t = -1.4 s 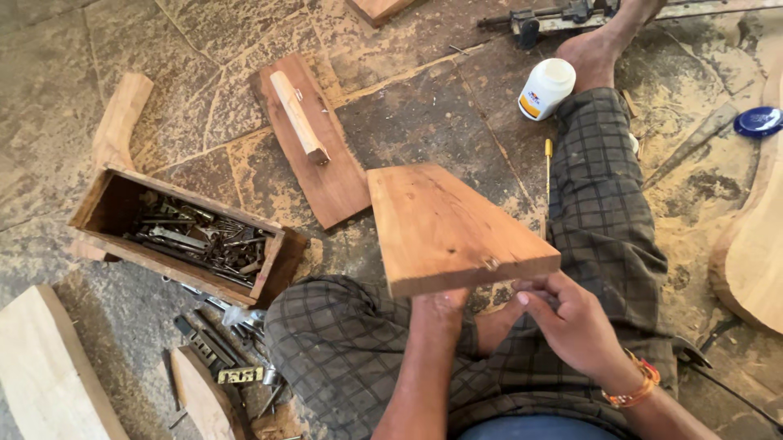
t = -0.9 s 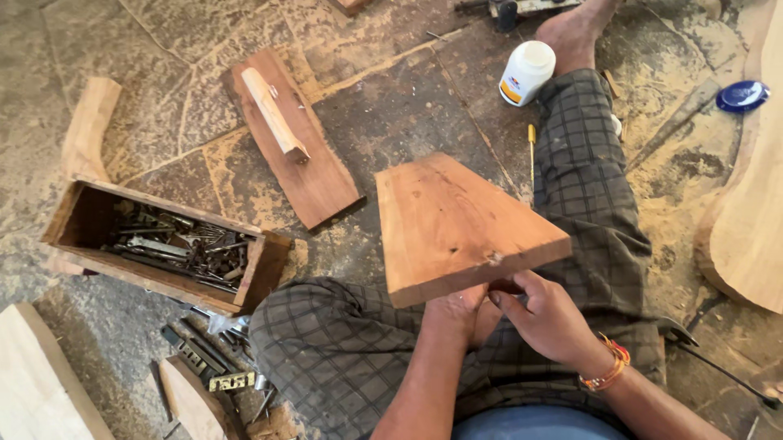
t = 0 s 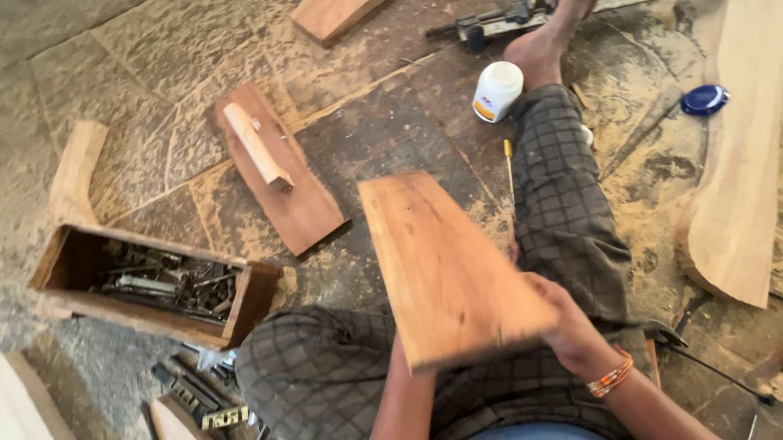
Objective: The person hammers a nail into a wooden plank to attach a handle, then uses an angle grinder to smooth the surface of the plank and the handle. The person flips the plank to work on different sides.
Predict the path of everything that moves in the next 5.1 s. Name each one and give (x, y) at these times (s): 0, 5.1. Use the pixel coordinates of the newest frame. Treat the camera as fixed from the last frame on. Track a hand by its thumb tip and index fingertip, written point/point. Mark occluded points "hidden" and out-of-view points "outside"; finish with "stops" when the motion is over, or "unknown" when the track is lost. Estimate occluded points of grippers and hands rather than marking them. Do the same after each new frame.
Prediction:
right hand: (508, 313)/(498, 281) outside

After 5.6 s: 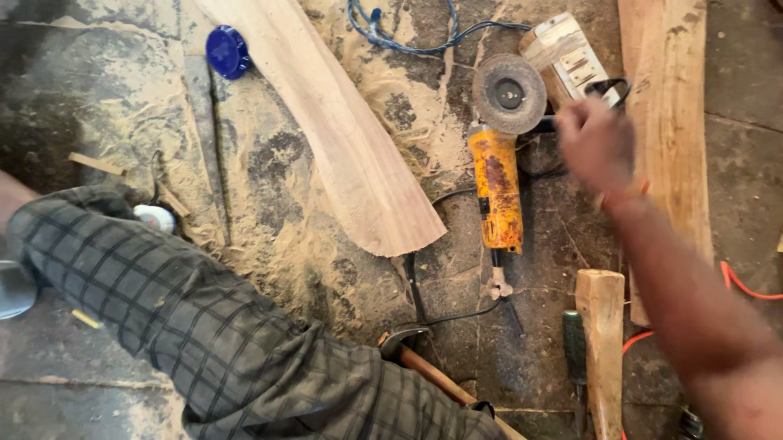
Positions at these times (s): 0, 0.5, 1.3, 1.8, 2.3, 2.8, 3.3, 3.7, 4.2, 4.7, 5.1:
yellow angle grinder: (497, 165) (490, 164) (344, 299) outside outside outside outside outside outside outside outside
right hand: (554, 116)/(565, 113) (456, 213)/(497, 173) outside/(280, 391) outside outside (244, 404)/(248, 341) outside outside/(136, 436) outside outside outside

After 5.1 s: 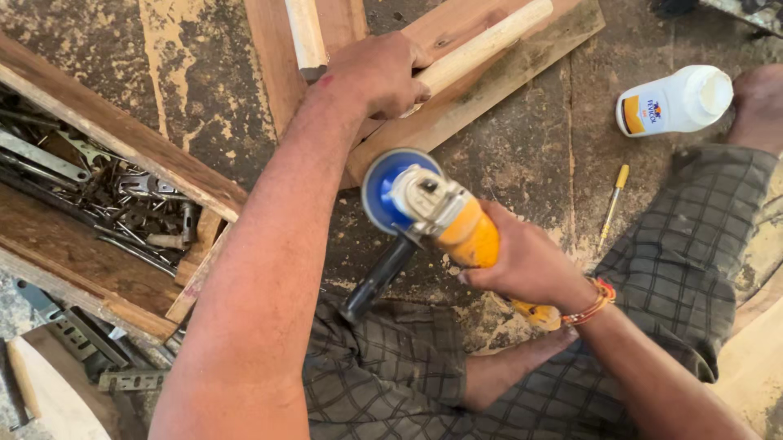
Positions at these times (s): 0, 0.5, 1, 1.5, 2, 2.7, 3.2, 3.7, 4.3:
wooden plank with rounded handle: (459, 76) (459, 70) (460, 67) (463, 68) (439, 69) (399, 73) (399, 73) (393, 70) (391, 70)
yellow angle grinder: (462, 229) (457, 221) (458, 209) (544, 162) (577, 209) (449, 206) (519, 159) (463, 171) (487, 162)
wooden toolbox with metal tools: (88, 198) (88, 198) (88, 198) (88, 198) (88, 198) (88, 198) (38, 208) (141, 235) (141, 235)
left hand: (426, 97)/(427, 66) (410, 91)/(401, 76) (415, 89)/(409, 95) (392, 102)/(398, 91) (386, 96)/(389, 65) (290, 59)/(272, 16) (209, 175)/(201, 149) (288, 152)/(259, 148) (293, 152)/(287, 149)
right hand: (466, 277)/(481, 214) (460, 271)/(475, 205) (457, 257)/(474, 196) (530, 206)/(544, 165) (558, 254)/(568, 207) (446, 252)/(464, 183) (497, 199)/(514, 161) (459, 219)/(473, 158) (478, 206)/(490, 156)

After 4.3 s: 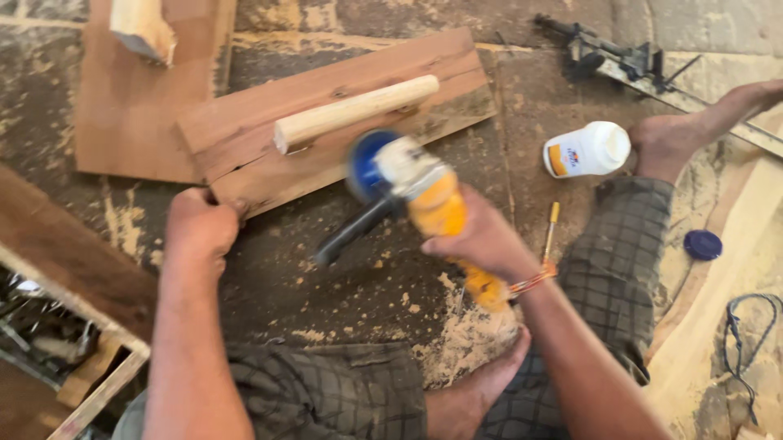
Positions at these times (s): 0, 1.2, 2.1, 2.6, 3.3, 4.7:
yellow angle grinder: (436, 205) (450, 204) (515, 149) (515, 154) (504, 168) (559, 229)
left hand: (244, 199)/(238, 196) (238, 200)/(230, 195) (237, 201)/(229, 198) (238, 200)/(234, 199) (240, 201)/(237, 198) (344, 109)/(344, 104)
right hand: (430, 247)/(438, 199) (446, 245)/(453, 191) (500, 185)/(510, 158) (497, 189)/(507, 163) (485, 205)/(495, 178) (543, 259)/(543, 227)

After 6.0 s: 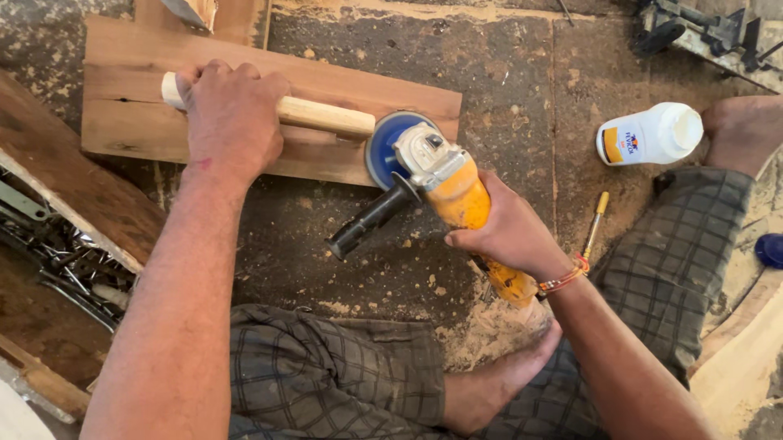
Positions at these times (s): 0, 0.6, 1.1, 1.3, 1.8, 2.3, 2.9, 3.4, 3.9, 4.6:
wooden plank with rounded handle: (269, 110) (268, 104) (267, 105) (267, 106) (267, 104) (269, 105) (290, 147) (415, 142) (404, 115) (406, 103)
yellow angle grinder: (459, 196) (480, 191) (514, 164) (484, 216) (486, 227) (501, 202) (591, 197) (633, 224) (563, 239) (431, 240)
left hand: (260, 119)/(282, 98) (263, 114)/(285, 96) (262, 117)/(284, 95) (261, 116)/(280, 91) (258, 119)/(283, 94) (261, 114)/(284, 94) (286, 140)/(305, 141) (422, 126)/(420, 130) (408, 100)/(401, 62) (408, 85)/(425, 68)
right hand: (451, 239)/(465, 180) (471, 234)/(485, 187) (493, 207)/(507, 169) (472, 255)/(490, 203) (475, 267)/(494, 218) (488, 240)/(503, 192) (566, 221)/(573, 182) (606, 256)/(602, 213) (541, 273)/(548, 230) (435, 282)/(448, 208)

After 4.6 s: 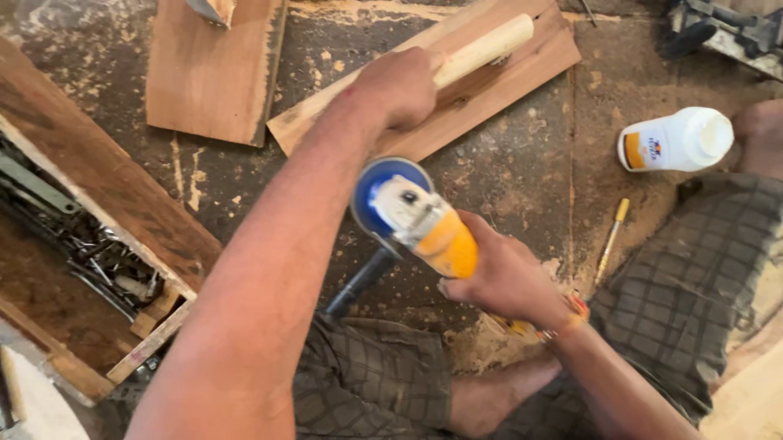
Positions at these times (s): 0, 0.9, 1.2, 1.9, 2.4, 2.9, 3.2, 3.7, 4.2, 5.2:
wooden plank with rounded handle: (422, 104) (424, 101) (421, 101) (420, 94) (422, 92) (420, 91) (409, 107) (399, 115) (404, 111) (309, 108)
yellow angle grinder: (443, 242) (430, 217) (479, 183) (565, 146) (506, 185) (597, 143) (496, 203) (595, 139) (534, 188) (581, 221)
left hand: (424, 87)/(442, 69) (420, 77)/(421, 73) (428, 84)/(424, 83) (415, 93)/(436, 71) (410, 104)/(437, 65) (414, 103)/(433, 61) (398, 124)/(424, 71) (394, 138)/(413, 87) (394, 134)/(414, 86) (319, 101)/(336, 79)
right hand: (446, 285)/(462, 211) (440, 263)/(453, 191) (475, 233)/(484, 180) (549, 189)/(557, 152) (506, 223)/(516, 175) (573, 182)/(587, 153) (499, 243)/(513, 186) (572, 180)/(587, 146) (525, 228)/(544, 182) (558, 263)/(573, 219)

